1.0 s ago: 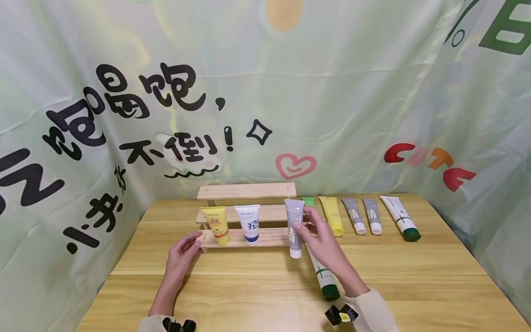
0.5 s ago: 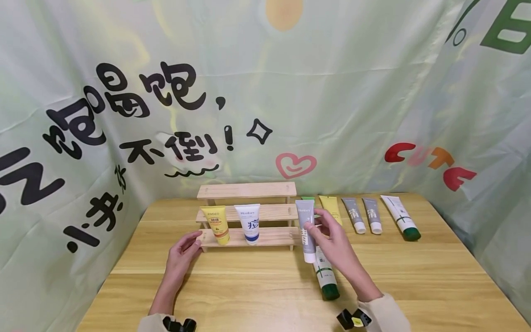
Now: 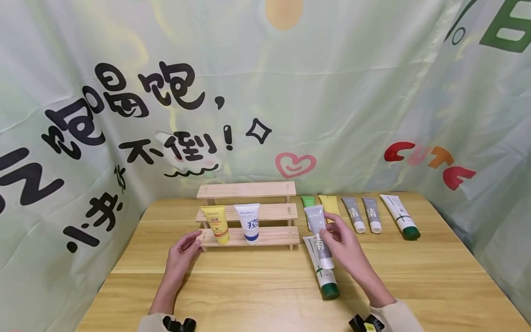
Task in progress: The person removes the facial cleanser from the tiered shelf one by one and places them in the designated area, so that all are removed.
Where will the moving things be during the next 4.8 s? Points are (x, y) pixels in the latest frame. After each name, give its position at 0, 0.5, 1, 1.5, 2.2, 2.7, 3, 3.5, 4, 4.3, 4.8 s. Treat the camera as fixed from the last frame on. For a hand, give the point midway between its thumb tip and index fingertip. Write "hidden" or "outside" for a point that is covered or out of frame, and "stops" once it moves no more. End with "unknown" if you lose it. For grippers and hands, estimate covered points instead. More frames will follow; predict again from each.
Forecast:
gray cleanser tube with white cap: (320, 238) (331, 245) (336, 251) (337, 259) (342, 266) stops
right hand: (326, 222) (335, 230) (342, 236) (344, 244) (347, 251) (349, 250) (344, 247) (332, 244) (314, 240) (305, 235) (287, 227)

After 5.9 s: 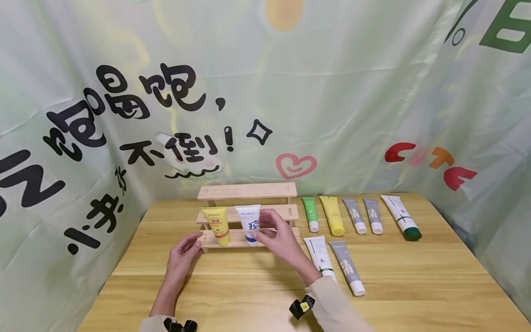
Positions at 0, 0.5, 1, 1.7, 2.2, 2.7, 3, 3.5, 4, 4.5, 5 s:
white and blue cleanser tube: (250, 224) (251, 225) (254, 228) (265, 232) (280, 233) (299, 232) (310, 233) (330, 236) (347, 243) (358, 248) (362, 256)
right hand: (258, 224) (256, 225) (259, 229) (270, 232) (285, 233) (305, 233) (316, 232) (337, 234) (353, 237) (362, 242) (367, 249)

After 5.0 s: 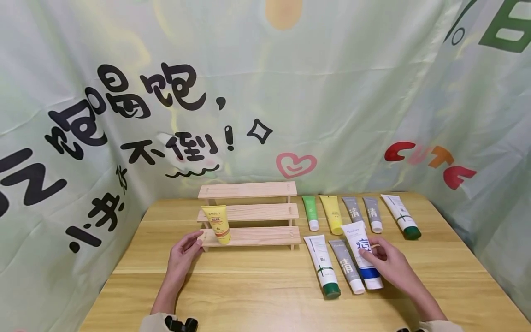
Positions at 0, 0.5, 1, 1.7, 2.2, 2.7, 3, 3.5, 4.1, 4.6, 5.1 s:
white and blue cleanser tube: (362, 255) (369, 258) stops
right hand: (366, 248) (374, 251) (375, 253) (380, 249) (380, 248) (379, 248) (372, 245) (352, 241) (321, 236) (296, 237) (278, 236)

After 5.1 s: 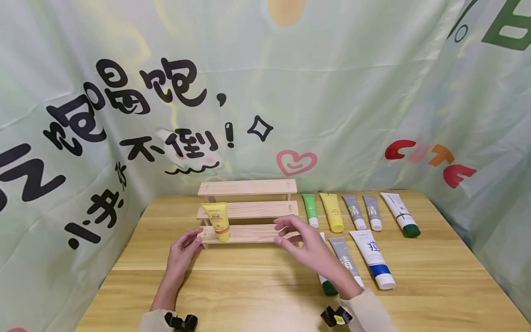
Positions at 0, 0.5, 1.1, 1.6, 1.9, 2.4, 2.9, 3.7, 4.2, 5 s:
yellow cleanser tube with orange label: (218, 221) (218, 221) (218, 221) (218, 221) (218, 220) (219, 221) (221, 224) (244, 232) (259, 233) (278, 230)
right hand: (279, 233) (263, 238) (244, 229) (228, 220) (224, 219) (221, 220) (223, 222) (247, 227) (261, 228) (279, 226)

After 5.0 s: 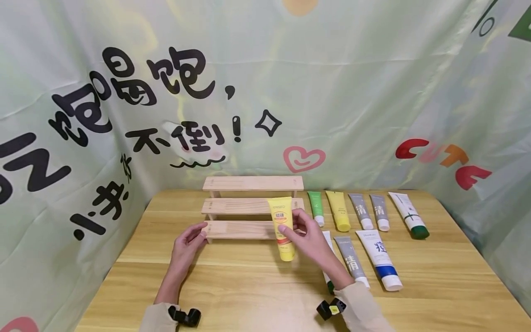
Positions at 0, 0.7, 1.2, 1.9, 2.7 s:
yellow cleanser tube with orange label: (283, 228) (307, 229) (321, 235) (343, 229) (384, 231)
right hand: (286, 224) (310, 224) (324, 229) (349, 222) (391, 224)

